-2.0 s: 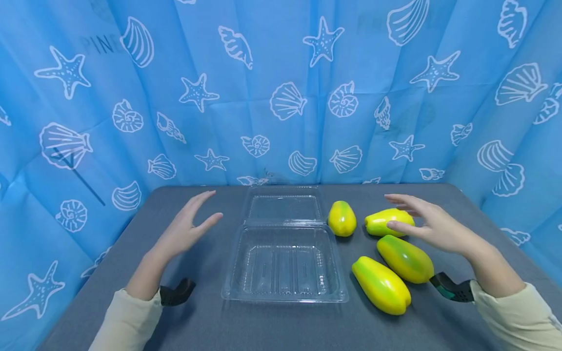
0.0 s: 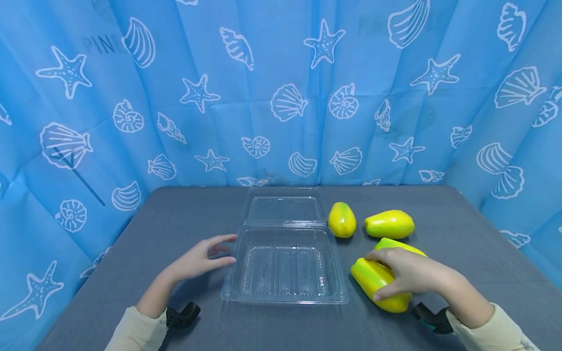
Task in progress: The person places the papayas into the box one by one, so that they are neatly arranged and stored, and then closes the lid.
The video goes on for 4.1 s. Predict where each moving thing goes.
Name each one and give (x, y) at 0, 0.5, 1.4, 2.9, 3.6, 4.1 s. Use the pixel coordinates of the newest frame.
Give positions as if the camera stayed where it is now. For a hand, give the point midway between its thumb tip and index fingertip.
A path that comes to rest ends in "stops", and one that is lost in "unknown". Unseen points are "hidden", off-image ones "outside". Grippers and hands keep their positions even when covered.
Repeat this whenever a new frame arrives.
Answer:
yellow-green papaya: (379, 286) (379, 281) (374, 258) (337, 231) (314, 230) (296, 229)
left hand: (240, 248) (240, 249) (243, 250) (246, 260) (247, 260) unknown
right hand: (373, 279) (373, 275) (373, 252) (339, 229) (316, 229) (298, 228)

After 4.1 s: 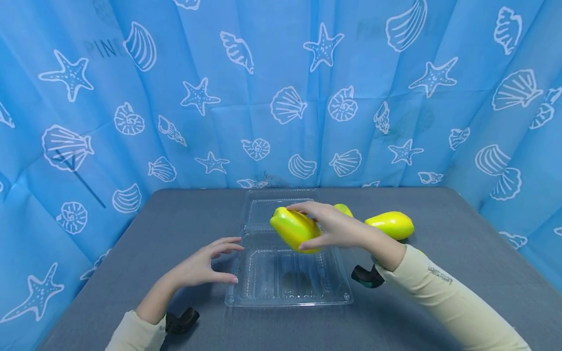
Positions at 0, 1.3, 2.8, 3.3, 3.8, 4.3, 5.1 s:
yellow-green papaya: (296, 230) (268, 244) (266, 250) stops
right hand: (298, 229) (272, 243) (270, 245) (286, 232) (325, 222) (359, 225) (407, 241)

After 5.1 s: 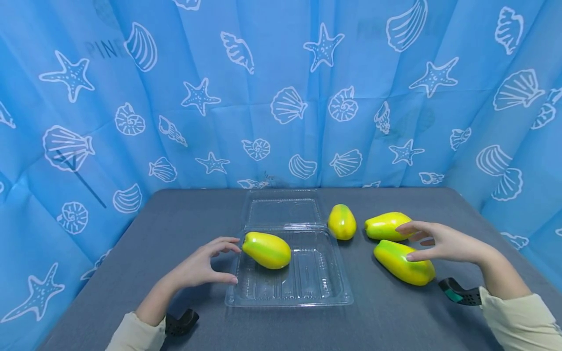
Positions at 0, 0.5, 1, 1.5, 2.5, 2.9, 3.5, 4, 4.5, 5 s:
yellow-green papaya: (404, 262) (404, 262) (403, 262) (402, 262) (393, 252) (387, 247) (371, 240) (360, 238) (346, 237) (335, 239)
right hand: (407, 242) (409, 249) (405, 253) (404, 253) (398, 244) (394, 239) (376, 236) (364, 235) (351, 235) (340, 236)

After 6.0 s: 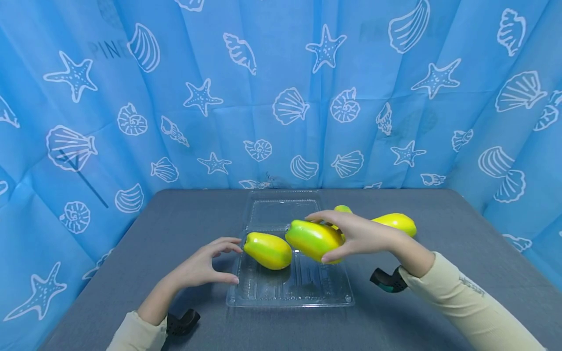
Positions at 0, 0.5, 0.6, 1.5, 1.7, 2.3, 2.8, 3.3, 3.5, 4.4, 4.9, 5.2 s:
yellow-green papaya: (316, 242) (306, 244) (303, 245) (281, 259) (277, 262) (268, 274) (267, 280) stops
right hand: (319, 240) (309, 242) (307, 244) (286, 258) (282, 262) (275, 273) (274, 278) (273, 279) (273, 279) (277, 275) (292, 258) (308, 247)

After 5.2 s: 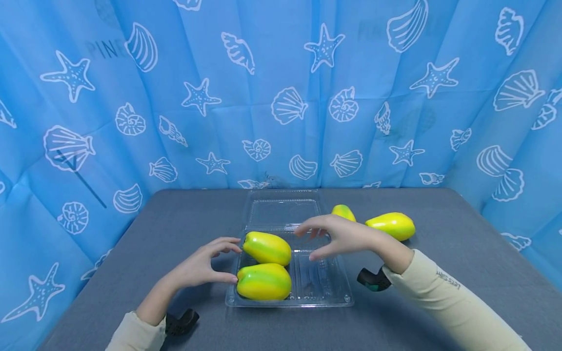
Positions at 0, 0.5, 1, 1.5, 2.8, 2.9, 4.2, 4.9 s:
yellow-green papaya: (391, 226) (391, 226) (391, 226) (391, 226) (387, 228) (388, 228) (386, 219) (378, 216)
right hand: (307, 246) (337, 225) (367, 215) (381, 216) (386, 225) (386, 225) (387, 217) (378, 215)

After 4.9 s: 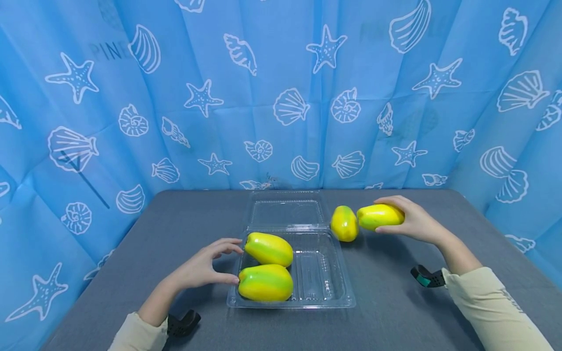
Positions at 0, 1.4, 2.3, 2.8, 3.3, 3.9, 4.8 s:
yellow-green papaya: (380, 217) (360, 221) (346, 225) (334, 231) (325, 235) (313, 242) (309, 245)
right hand: (380, 216) (360, 221) (346, 225) (335, 230) (326, 235) (315, 240) (311, 241)

